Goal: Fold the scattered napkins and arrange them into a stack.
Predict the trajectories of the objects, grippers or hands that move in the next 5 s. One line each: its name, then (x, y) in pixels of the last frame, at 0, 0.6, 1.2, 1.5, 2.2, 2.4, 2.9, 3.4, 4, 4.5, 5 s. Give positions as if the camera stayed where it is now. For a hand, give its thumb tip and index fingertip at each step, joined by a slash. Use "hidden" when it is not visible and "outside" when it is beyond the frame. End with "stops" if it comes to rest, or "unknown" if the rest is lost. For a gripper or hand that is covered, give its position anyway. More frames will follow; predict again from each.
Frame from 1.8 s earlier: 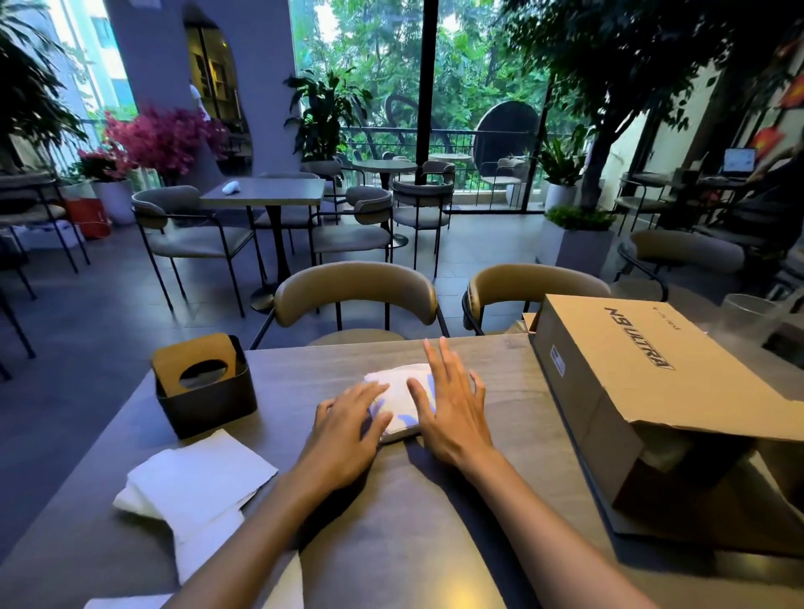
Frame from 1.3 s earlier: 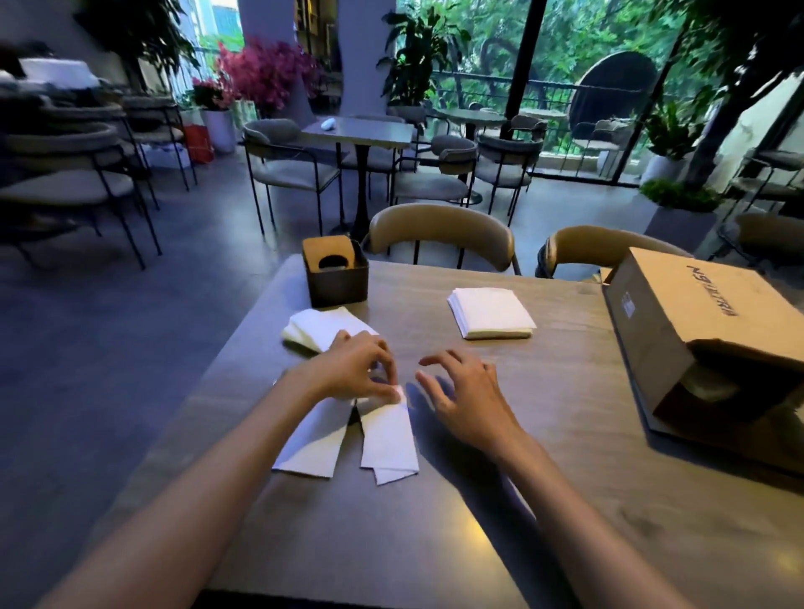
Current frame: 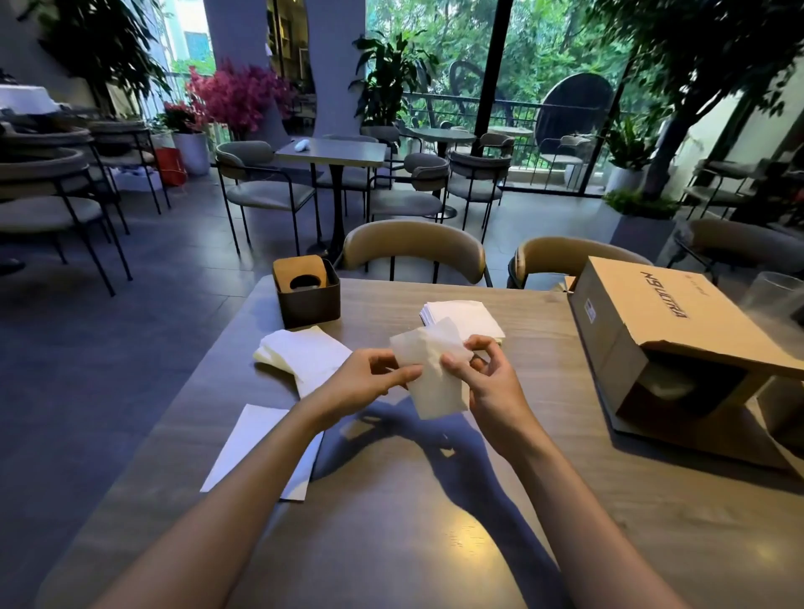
stack of white napkins: (465, 321) (465, 321) (465, 321) (465, 321) (460, 321) (453, 338) (446, 385) stops
white paper napkin: (431, 367) (462, 332) (467, 304) (465, 307) (463, 312) (458, 327) (438, 384) (438, 384) (438, 384) hidden hidden
white paper napkin: (261, 452) (261, 452) (261, 452) (261, 452) (261, 452) (261, 452) (261, 452) (283, 458) (365, 396) (447, 354) (452, 369)
left hand: (416, 370)/(418, 362) (439, 324)/(440, 324) (441, 303)/(434, 293) (441, 305)/(424, 293) (455, 329)/(452, 310) (449, 346)/(449, 326) (407, 359)/(402, 336) (287, 404)/(272, 410) (354, 375)/(346, 356) (429, 343)/(416, 311) (431, 361)/(418, 324)
right hand: (444, 361)/(458, 346) (490, 309)/(491, 309) (480, 297)/(485, 296) (472, 309)/(478, 307) (468, 324)/(462, 312) (467, 340)/(460, 329) (451, 357)/(461, 328) (300, 419)/(318, 411) (403, 348)/(408, 348) (481, 346)/(482, 364) (477, 360)/(481, 375)

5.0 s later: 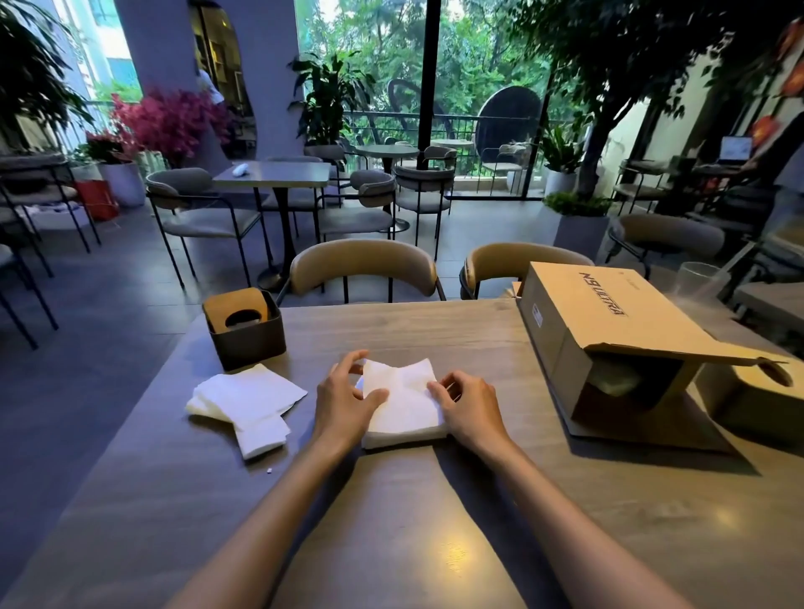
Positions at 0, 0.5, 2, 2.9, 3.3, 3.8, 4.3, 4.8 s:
white paper napkin: (402, 398) (403, 400) (369, 424) (369, 424) (369, 424) hidden hidden hidden
white paper napkin: (251, 393) (251, 393) (238, 391) (216, 383) (341, 375) (397, 399) (395, 404) (382, 418)
left hand: (383, 389)/(366, 351) (386, 378)/(378, 350) (281, 392)/(279, 390) (218, 373)/(227, 374) (325, 352)/(334, 360) (378, 386)/(367, 363) (377, 394)/(358, 361) (390, 399)/(387, 366)
right hand: (430, 382)/(437, 396) (431, 379)/(438, 371) (386, 394)/(386, 373) (276, 362)/(271, 367) (387, 344)/(391, 367) (423, 378)/(432, 389) (417, 381)/(438, 364) (406, 403)/(405, 369)

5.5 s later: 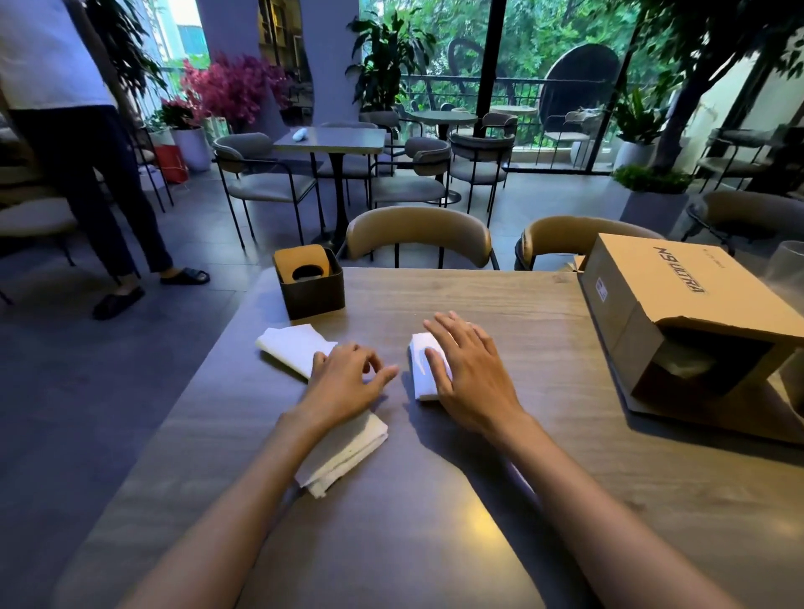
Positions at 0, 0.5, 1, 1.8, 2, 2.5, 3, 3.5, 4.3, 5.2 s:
white paper napkin: (344, 453) (330, 422) (337, 377) (454, 348) (461, 352) (459, 357) (447, 365) stops
white paper napkin: (295, 348) (295, 348) (295, 348) (295, 348) (295, 348) (295, 348) (295, 348) (295, 348) (279, 349) (335, 347)
left hand: (397, 366)/(381, 370) (347, 382)/(345, 395) (334, 383)/(330, 358) (433, 326)/(431, 320) (443, 328)/(434, 319) (447, 339)/(422, 316) (442, 353)/(439, 328) (434, 344)/(430, 321) (286, 327)/(291, 328) (327, 337)/(326, 361)
right hand: (432, 349)/(429, 321) (351, 393)/(355, 372) (373, 362)/(378, 362) (478, 320)/(483, 345) (480, 326)/(488, 344) (470, 346)/(487, 335) (460, 353)/(461, 329) (457, 349)/(459, 325) (332, 347)/(338, 316) (380, 319)/(377, 337)

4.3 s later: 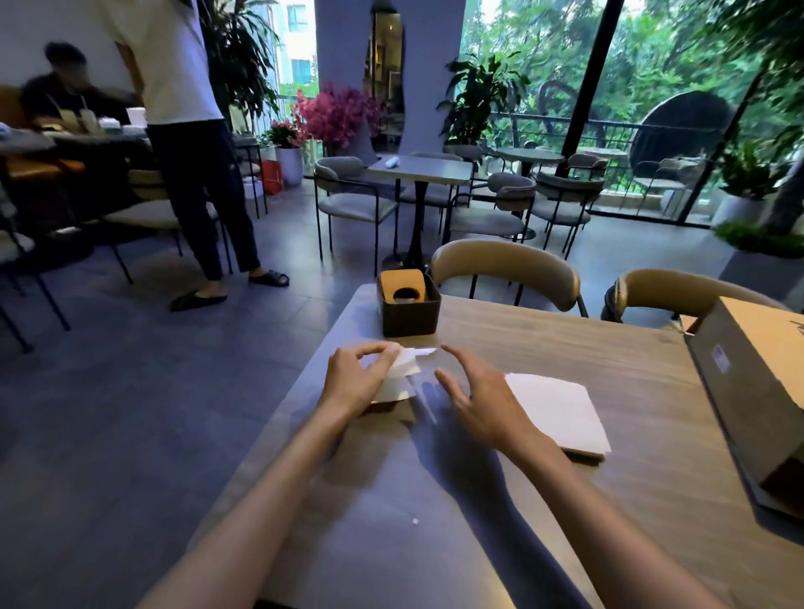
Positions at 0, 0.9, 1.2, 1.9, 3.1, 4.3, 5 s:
white paper napkin: (397, 368) (456, 376) (536, 378) (570, 402) (581, 415) stops
white paper napkin: hidden (371, 404) (371, 404) (371, 404) (371, 404) (440, 382) (459, 392)
white paper napkin: hidden hidden hidden hidden hidden (442, 401) (411, 411)
left hand: (396, 346)/(399, 347) (432, 362)/(428, 385) (505, 371)/(503, 382) (531, 397)/(510, 356) (524, 386)/(518, 359) (432, 350)/(433, 360) (441, 391)/(430, 357)
right hand: (438, 373)/(443, 343) (487, 354)/(481, 370) (562, 353)/(553, 370) (578, 382)/(585, 399) (566, 397)/(556, 374) (478, 343)/(474, 355) (479, 343)/(474, 371)

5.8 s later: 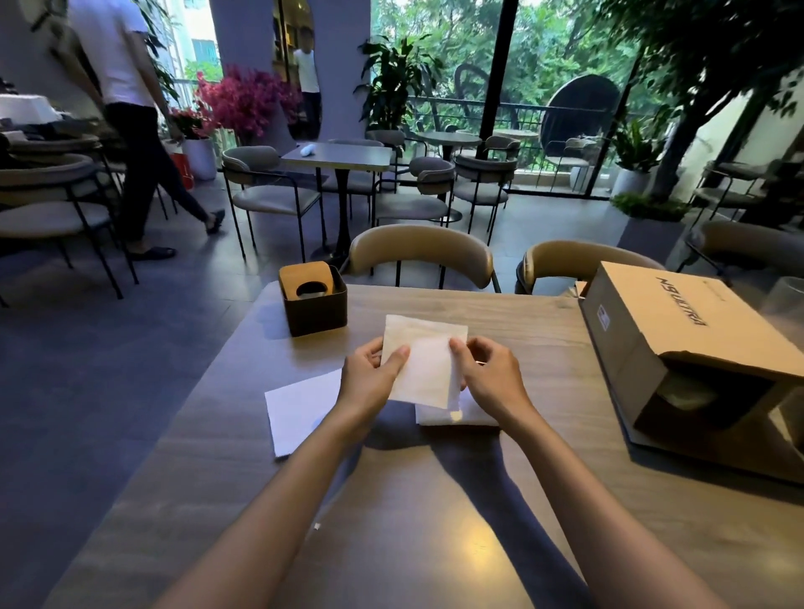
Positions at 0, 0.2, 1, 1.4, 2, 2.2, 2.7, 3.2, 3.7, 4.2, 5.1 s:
white paper napkin: (423, 362) (460, 363) (469, 379) (453, 389) (453, 389) (453, 389) (453, 389) (453, 389) (453, 389) hidden hidden
white paper napkin: (304, 411) (304, 411) (304, 411) (304, 411) (304, 411) (316, 408) (284, 426) (332, 394) (416, 359) (465, 381) (463, 385)
left hand: (404, 348)/(399, 339) (426, 345)/(427, 347) (434, 360)/(419, 332) (449, 377)/(444, 349) (421, 366)/(414, 335) (344, 373)/(328, 361) (321, 373)/(315, 376) (313, 392)/(315, 394) (394, 353)/(396, 348) (446, 367)/(431, 347) (451, 378)/(450, 348)
right hand: (454, 339)/(453, 358) (481, 341)/(481, 355) (477, 360)/(495, 345) (462, 376)/(461, 351) (460, 366)/(461, 336) (442, 360)/(441, 325) (306, 384)/(320, 376) (349, 367)/(343, 368) (431, 328)/(427, 342) (479, 359)/(489, 375) (466, 379)/(470, 352)

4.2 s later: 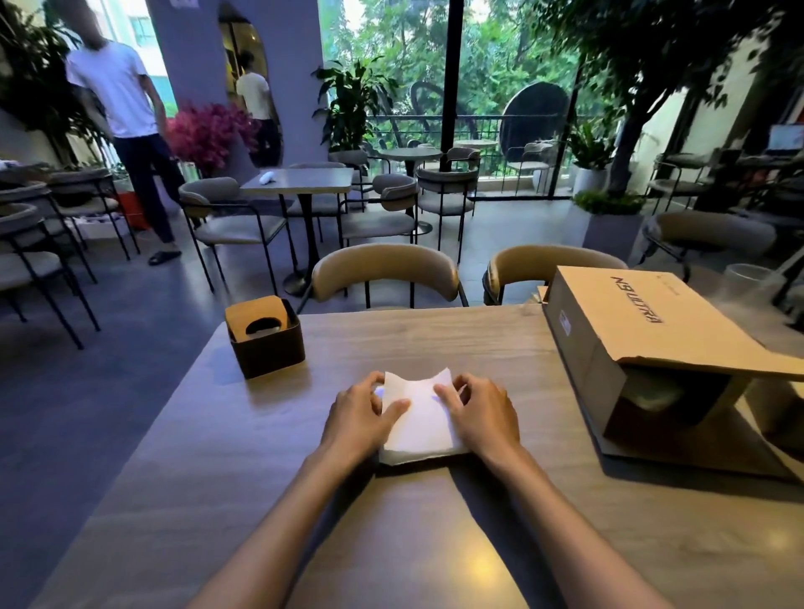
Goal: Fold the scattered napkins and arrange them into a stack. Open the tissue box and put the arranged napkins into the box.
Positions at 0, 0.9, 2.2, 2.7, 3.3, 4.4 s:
black tissue box: (268, 347) (268, 347) (290, 352) (284, 455) (280, 443) (319, 405)
wooden lid with oval hole: (258, 319) (258, 319) (272, 325) (280, 394) (288, 386) (491, 369)
left hand: (405, 397)/(389, 377) (414, 407)/(411, 374) (302, 362)/(289, 336) (287, 409)/(283, 410) (327, 465)/(255, 394) (306, 420)/(280, 371)
right hand: (439, 384)/(452, 400) (429, 406)/(432, 376) (429, 399)/(441, 362) (299, 403)/(297, 374) (293, 395)/(297, 369) (516, 363)/(529, 365)

